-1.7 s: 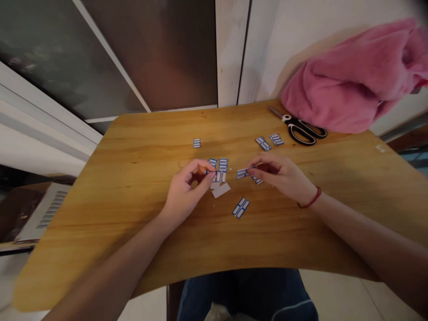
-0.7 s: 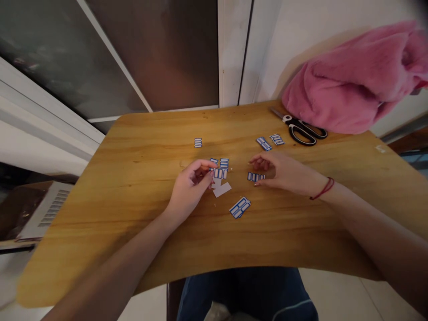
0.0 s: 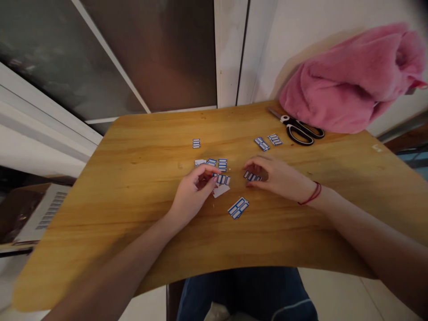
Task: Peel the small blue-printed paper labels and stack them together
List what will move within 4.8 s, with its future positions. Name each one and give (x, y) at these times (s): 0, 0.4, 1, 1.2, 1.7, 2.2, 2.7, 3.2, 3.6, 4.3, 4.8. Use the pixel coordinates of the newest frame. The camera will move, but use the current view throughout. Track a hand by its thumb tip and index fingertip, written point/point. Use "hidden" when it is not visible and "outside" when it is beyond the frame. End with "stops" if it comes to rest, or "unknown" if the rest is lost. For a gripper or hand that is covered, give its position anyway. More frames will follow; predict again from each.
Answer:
stack of blue-printed labels: (223, 180) (224, 182) (233, 187) (233, 189) (234, 187) (236, 182) (243, 171) (246, 166) (245, 170) (243, 166) (246, 160)
blue-printed paper label: (223, 165) (223, 165) (223, 165) (223, 165) (223, 165) (223, 165) (223, 165) (223, 166) (238, 160) hidden hidden
left hand: (219, 178)/(220, 174) (220, 181)/(222, 177) (228, 186)/(234, 181) (233, 190)/(239, 185) (240, 195)/(239, 185) (218, 170)/(218, 167) (212, 162)/(208, 158) (222, 166)/(221, 161) (239, 164)/(232, 159) (221, 155)/(217, 150) (202, 165)/(202, 163)
right hand: (247, 183)/(245, 170) (249, 176)/(242, 164) (238, 189)/(233, 177) (235, 189)/(233, 180) (233, 188)/(236, 184) (237, 181)/(235, 178) (244, 170)/(245, 165) (246, 166)/(247, 161) (246, 169)/(246, 165) (246, 167)/(243, 165) (249, 161)/(244, 158)

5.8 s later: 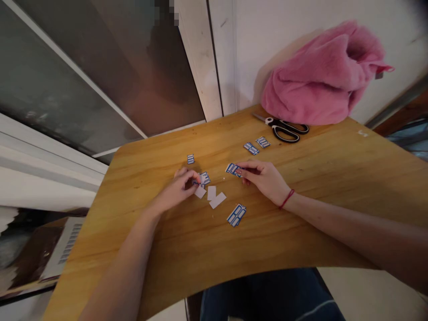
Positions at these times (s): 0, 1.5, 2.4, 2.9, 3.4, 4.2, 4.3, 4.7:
stack of blue-printed labels: (234, 170) (224, 181) (229, 184) stops
left hand: (196, 185)/(199, 184) (227, 183)/(221, 182) (225, 188)/(226, 182) (225, 187)/(228, 184) (225, 187)/(227, 186) (225, 187)/(226, 190) (225, 187)/(227, 189) (222, 182)/(222, 185)
right hand: (236, 171)/(233, 168) (234, 183)/(222, 183) (235, 187)/(228, 183) (234, 188)/(229, 182) (235, 186)/(233, 183) (236, 184)/(230, 178) (236, 184)/(230, 181) (234, 183)/(229, 183)

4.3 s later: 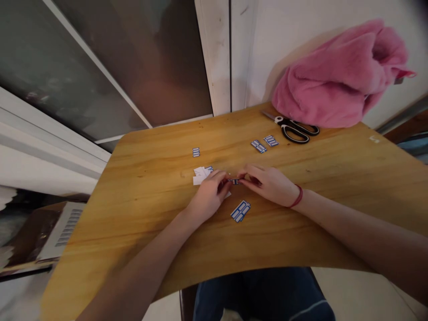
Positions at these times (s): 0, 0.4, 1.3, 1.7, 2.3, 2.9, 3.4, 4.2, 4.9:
stack of blue-printed labels: (235, 181) (235, 181) (248, 152) stops
stack of blue-printed labels: (196, 152) (196, 152) (196, 152) (207, 162) (225, 179) (234, 175) (233, 179) (236, 173) (238, 167)
blue-printed paper label: hidden hidden (217, 187) (217, 187) (217, 187) (218, 187) (228, 179) hidden hidden
narrow blue-printed label strip: (224, 196) (224, 196) (224, 196) (224, 196) (224, 196) (224, 196) (224, 196) (225, 198) (224, 186)
left hand: (231, 182)/(232, 185) (228, 177)/(228, 180) (184, 158)/(188, 156) unknown
right hand: (242, 181)/(237, 177) (240, 179)/(235, 179) (251, 154)/(247, 153) (254, 154)/(246, 153) (233, 181)/(231, 174) (236, 176)/(236, 169) (233, 181)/(236, 177) (237, 172)/(234, 175) (241, 165)/(239, 169)

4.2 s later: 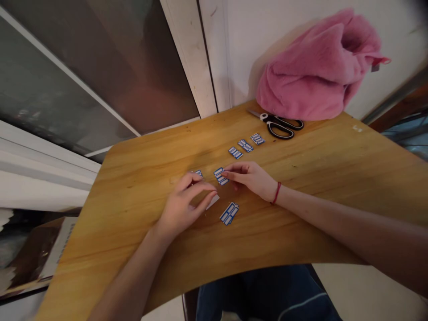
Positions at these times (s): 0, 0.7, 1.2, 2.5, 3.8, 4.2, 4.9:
narrow blue-printed label strip: (213, 202) (211, 189) (230, 211) hidden hidden hidden hidden
blue-printed paper label: hidden hidden hidden (188, 184) (178, 181) stops
left hand: (212, 194)/(215, 190) (210, 191)/(207, 193) (217, 208)/(223, 214) (192, 185)/(188, 181) (181, 185)/(186, 173) (188, 187)/(186, 181) (189, 190)/(189, 191)
right hand: (221, 175)/(220, 178) (224, 168)/(225, 171) stops

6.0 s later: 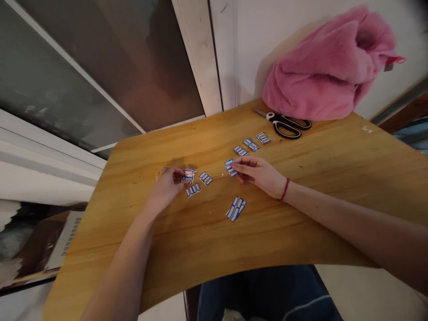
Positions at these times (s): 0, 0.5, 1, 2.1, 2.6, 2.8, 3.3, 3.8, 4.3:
stack of blue-printed labels: (231, 167) (231, 168) (228, 173) (225, 178) (226, 174) stops
blue-printed paper label: (188, 176) (178, 171) (198, 166) hidden hidden hidden hidden hidden hidden
blue-printed paper label: hidden hidden hidden (184, 174) (179, 173) (184, 164) (194, 172) (192, 174) (208, 173)
left hand: (189, 180)/(184, 176) (181, 175)/(175, 174) (197, 172)/(198, 171) (188, 167)/(188, 162) (187, 175)/(181, 171) (193, 167)/(185, 165) (194, 173)/(189, 170) (195, 174)/(192, 173) (208, 172)/(204, 170)
right hand: (231, 166)/(233, 169) (231, 166)/(233, 169) (227, 171)/(230, 174) (226, 179)/(231, 184) (227, 175)/(230, 180) (227, 175)/(231, 181) (228, 175)/(230, 179) (228, 174)/(230, 178) (230, 173)/(227, 174)

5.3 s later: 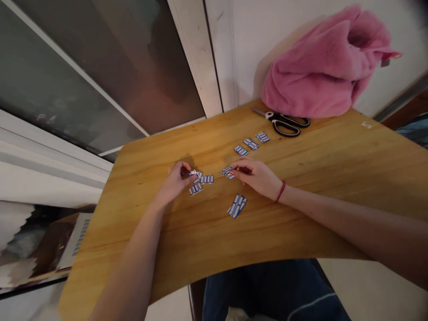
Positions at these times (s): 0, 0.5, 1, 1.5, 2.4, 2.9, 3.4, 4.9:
stack of blue-printed labels: (228, 172) (226, 176) (225, 179) (227, 177) (227, 182) (227, 183) (231, 185) (230, 160)
blue-printed paper label: (196, 188) (196, 188) (196, 188) (196, 188) (196, 188) (196, 188) (196, 188) (207, 180)
blue-printed paper label: (195, 176) (215, 178) hidden hidden hidden hidden hidden hidden
left hand: (196, 175)/(190, 171) (223, 181)/(219, 180) (220, 177)/(225, 176) (225, 181)/(230, 179) (224, 186)/(225, 180) (226, 186)/(225, 184) (224, 185)/(225, 185) (208, 180)/(206, 178)
right hand: (229, 172)/(229, 174) (231, 172)/(231, 171) (229, 180)/(226, 172) (231, 181)/(230, 175) (233, 187)/(229, 181) (232, 187)/(229, 184) (233, 181)/(232, 182) (237, 211)/(237, 201)

